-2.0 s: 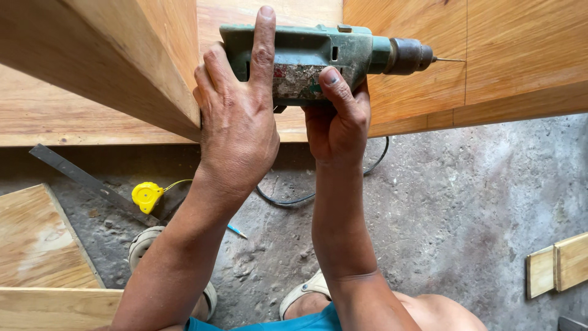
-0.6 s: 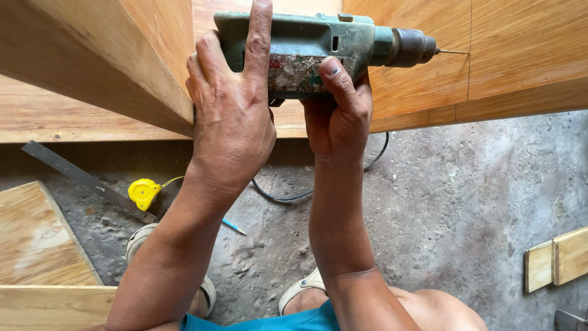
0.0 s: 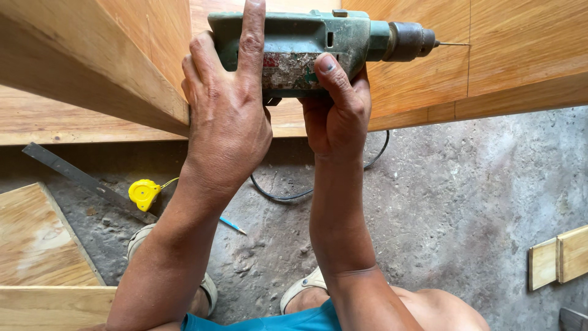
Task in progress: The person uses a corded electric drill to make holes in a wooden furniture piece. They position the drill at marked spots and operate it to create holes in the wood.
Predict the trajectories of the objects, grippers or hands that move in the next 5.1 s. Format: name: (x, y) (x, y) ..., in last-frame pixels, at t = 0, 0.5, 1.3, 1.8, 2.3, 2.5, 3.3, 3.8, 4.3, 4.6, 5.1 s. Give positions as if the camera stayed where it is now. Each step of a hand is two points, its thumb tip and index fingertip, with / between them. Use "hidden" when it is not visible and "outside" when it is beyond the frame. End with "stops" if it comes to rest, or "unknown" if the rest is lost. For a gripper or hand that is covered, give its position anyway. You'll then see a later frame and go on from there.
green corded electric drill: (306, 52) (304, 52) (306, 54) (307, 52) (311, 48) (309, 50) (311, 48) (312, 48) (317, 51) stops
left hand: (242, 98)/(250, 9) (243, 98)/(250, 12) (245, 97)/(251, 13) (244, 96)/(253, 9) (242, 98)/(258, 4) (242, 98)/(263, 7) (241, 89)/(278, 8) (242, 89)/(279, 9) (248, 90)/(289, 10) (248, 89)/(289, 10) (246, 94)/(288, 19)
right hand: (329, 63)/(327, 40) (328, 64)/(328, 40) (327, 64)/(326, 47) (329, 64)/(327, 43) (338, 62)/(336, 39) (337, 63)/(337, 36) (341, 64)/(339, 42) (340, 67)/(339, 46) (345, 69)/(344, 46) stops

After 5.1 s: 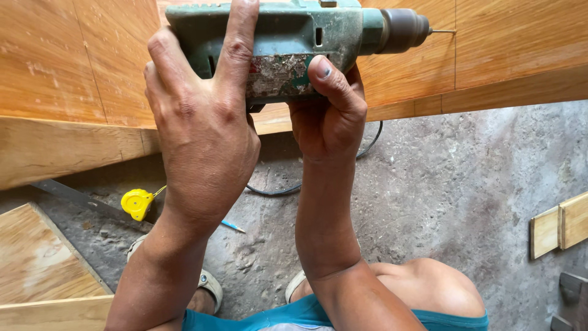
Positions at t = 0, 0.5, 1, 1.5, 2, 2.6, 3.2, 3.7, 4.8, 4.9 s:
green corded electric drill: (289, 49) (298, 61) (299, 53) (290, 68) outside outside outside outside outside outside
left hand: (214, 104)/(242, 18) (224, 108)/(262, 12) (226, 113)/(250, 15) (220, 139)/(250, 28) (218, 77)/outside (205, 53)/outside (211, 47)/outside (207, 51)/outside (201, 52)/outside (201, 52)/outside
right hand: (323, 67)/(324, 37) (333, 69)/(329, 35) (336, 70)/(325, 38) (323, 87)/(308, 62) outside outside outside outside outside outside

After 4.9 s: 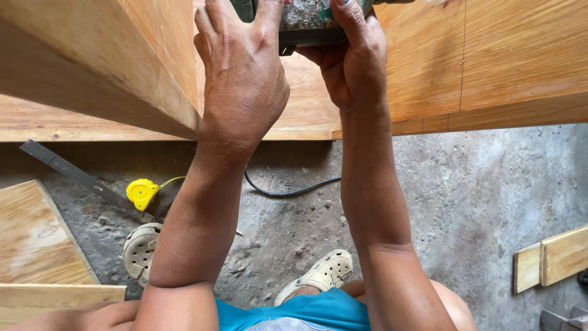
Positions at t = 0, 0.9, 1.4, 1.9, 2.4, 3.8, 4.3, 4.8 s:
green corded electric drill: (306, 7) (309, 13) (315, 15) (314, 12) (326, 14) outside outside outside
left hand: (253, 54)/outside (248, 52)/outside (252, 38)/outside (250, 35)/outside (258, 30)/outside (244, 5)/outside outside outside
right hand: (347, 3)/outside (351, 4)/outside (359, 4)/outside (356, 6)/outside (367, 3)/outside unknown

